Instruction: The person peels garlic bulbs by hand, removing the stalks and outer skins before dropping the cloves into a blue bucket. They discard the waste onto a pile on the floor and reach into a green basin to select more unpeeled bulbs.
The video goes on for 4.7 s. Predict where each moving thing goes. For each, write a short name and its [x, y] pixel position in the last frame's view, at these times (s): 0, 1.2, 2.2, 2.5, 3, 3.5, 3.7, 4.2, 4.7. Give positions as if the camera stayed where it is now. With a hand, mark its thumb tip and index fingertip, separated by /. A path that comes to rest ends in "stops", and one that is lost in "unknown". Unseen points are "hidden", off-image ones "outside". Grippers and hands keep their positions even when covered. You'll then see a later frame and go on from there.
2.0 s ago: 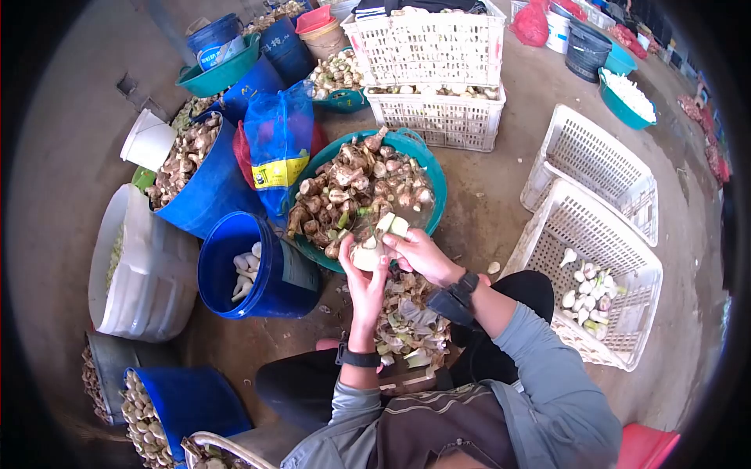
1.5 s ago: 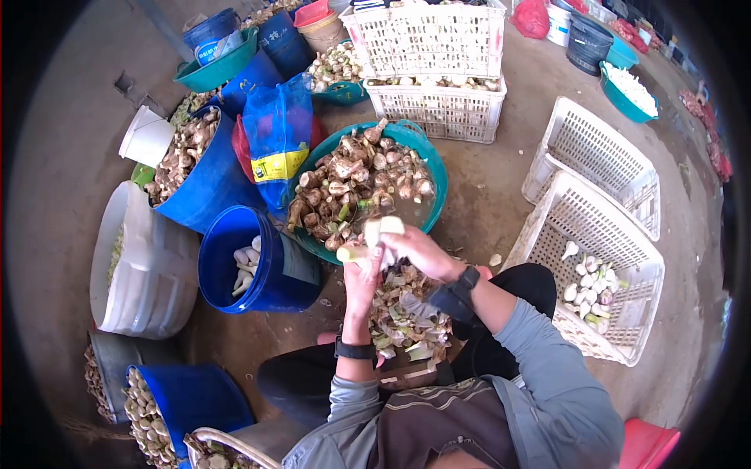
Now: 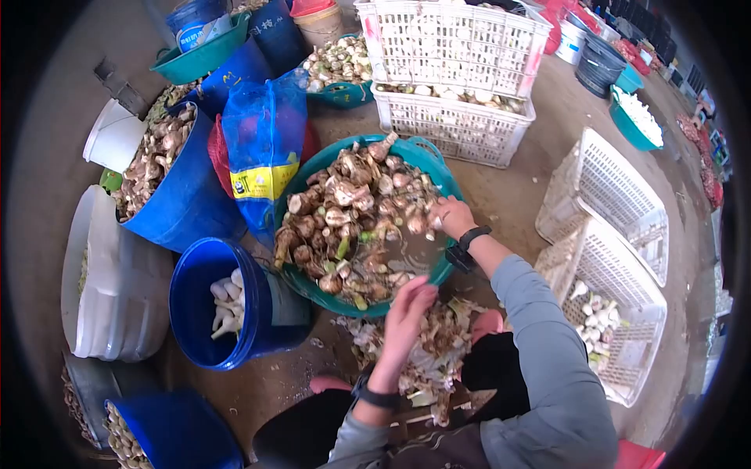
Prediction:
garlic bulb with thin white stalk: [437, 218] [407, 355] [402, 353] [406, 346] [404, 347] [373, 338] [354, 327] [340, 312] hidden
left hand: [425, 295]/[428, 279] [415, 374]/[396, 331] [394, 363]/[371, 324] [391, 344]/[385, 324] [377, 326]/[392, 311] [344, 328]/[360, 313] [328, 326]/[343, 310] [313, 312]/[326, 296] [278, 279]/[256, 264]
right hand: [437, 219]/[433, 218] [438, 341]/[430, 338] [428, 344]/[413, 338] [423, 335]/[407, 320] [457, 306]/[448, 323] [397, 341]/[396, 331] [389, 350]/[389, 342] [369, 342]/[355, 324] [416, 254]/[414, 245]

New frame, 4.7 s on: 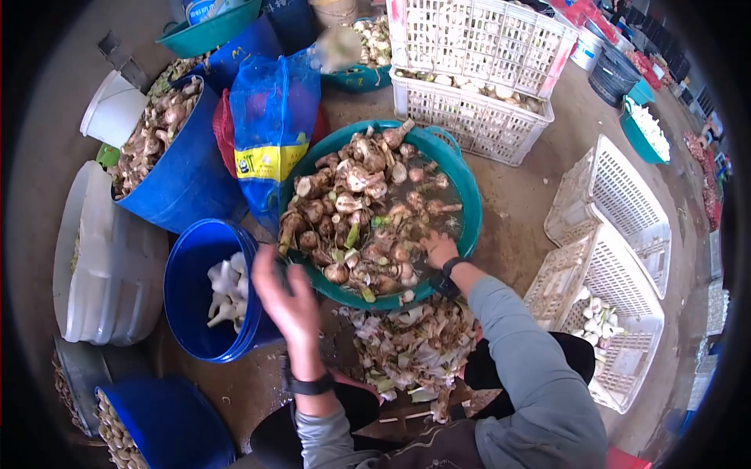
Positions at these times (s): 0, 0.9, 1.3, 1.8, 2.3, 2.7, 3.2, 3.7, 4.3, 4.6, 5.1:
large garlic bulb with green stalk: hidden [411, 292] [412, 293] [392, 277] [365, 285] [387, 293] [382, 294] [381, 314] [351, 305] [349, 308] [233, 270]
left hand: [291, 270]/[268, 252] [453, 368]/[418, 330] [437, 359]/[414, 323] [383, 339]/[402, 311] [366, 344]/[398, 326] [395, 336]/[434, 320] [456, 362]/[406, 329] [440, 365]/[423, 330] [350, 339]/[368, 326] [335, 332]/[352, 315] [349, 282]/[336, 254]
right hand: [427, 246]/[426, 238] [459, 326]/[452, 323] [452, 330]/[444, 340] [450, 335]/[445, 318] [431, 345]/[426, 330] [446, 332]/[440, 328] [458, 322]/[448, 327] [470, 307]/[460, 315] [454, 349]/[456, 343] [408, 353]/[411, 349] [428, 245]/[431, 231]

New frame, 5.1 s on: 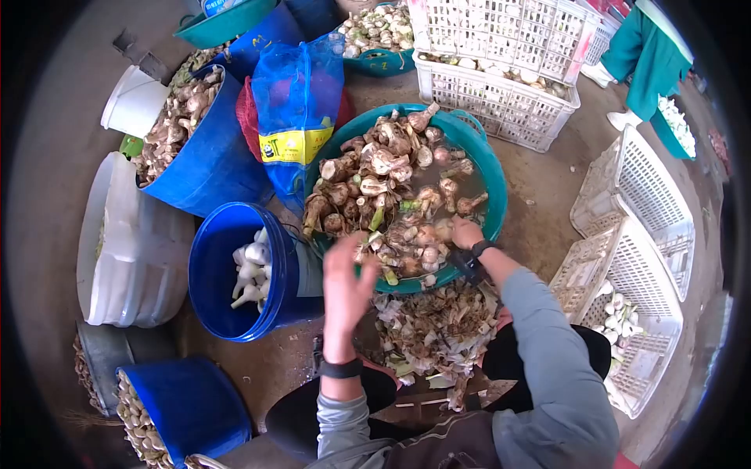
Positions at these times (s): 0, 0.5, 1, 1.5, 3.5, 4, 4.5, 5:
garlic bulb with tan skin: [447, 230] [426, 294] [452, 336] [437, 329] hidden hidden hidden hidden
garlic bulb with muddy brown skin: hidden hidden hidden hidden [429, 217] [432, 292] [461, 329] [461, 330]
left hand: [370, 264]/[357, 236] [442, 311]/[412, 277] [470, 348]/[442, 317] [433, 347]/[431, 312] [388, 249]/[376, 228] [440, 319]/[422, 288] [466, 356]/[451, 321] [468, 350]/[456, 315]
right hand: [453, 230]/[456, 216] [433, 289]/[423, 281] [468, 320]/[453, 314] [468, 314]/[452, 310] [430, 215]/[427, 214] [433, 298]/[436, 286] [472, 318]/[465, 304] [476, 328]/[480, 321]

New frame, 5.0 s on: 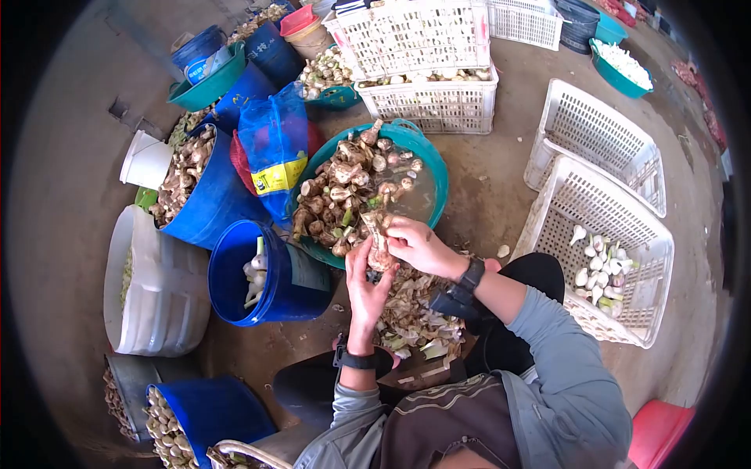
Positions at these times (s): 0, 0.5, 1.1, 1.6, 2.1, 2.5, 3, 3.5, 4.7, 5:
garlic bulb with muddy brown skin: [379, 250] [373, 245] [377, 250] [373, 254] [377, 243] [366, 257] [359, 270] [417, 203] hidden hidden
garlic bulb with tan skin: hidden hidden hidden hidden hidden hidden hidden hidden [361, 225] [372, 250]
left hand: [395, 269]/[370, 238] [367, 254]/[357, 230] [351, 245]/[372, 238] [343, 243]/[373, 234] [353, 247]/[356, 237] [344, 253]/[343, 238] [347, 262]/[351, 249] [391, 189]/[415, 178] [373, 237]/[348, 215] [375, 257]/[364, 232]
right hand: [388, 244]/[392, 242] [382, 236]/[379, 243] [382, 243]/[375, 244] [385, 234]/[380, 238] [380, 242]/[372, 232] [409, 204]/[406, 214] [401, 252]/[399, 247] [397, 293]/[398, 292] [363, 219]/[357, 218] [387, 233]/[378, 231]

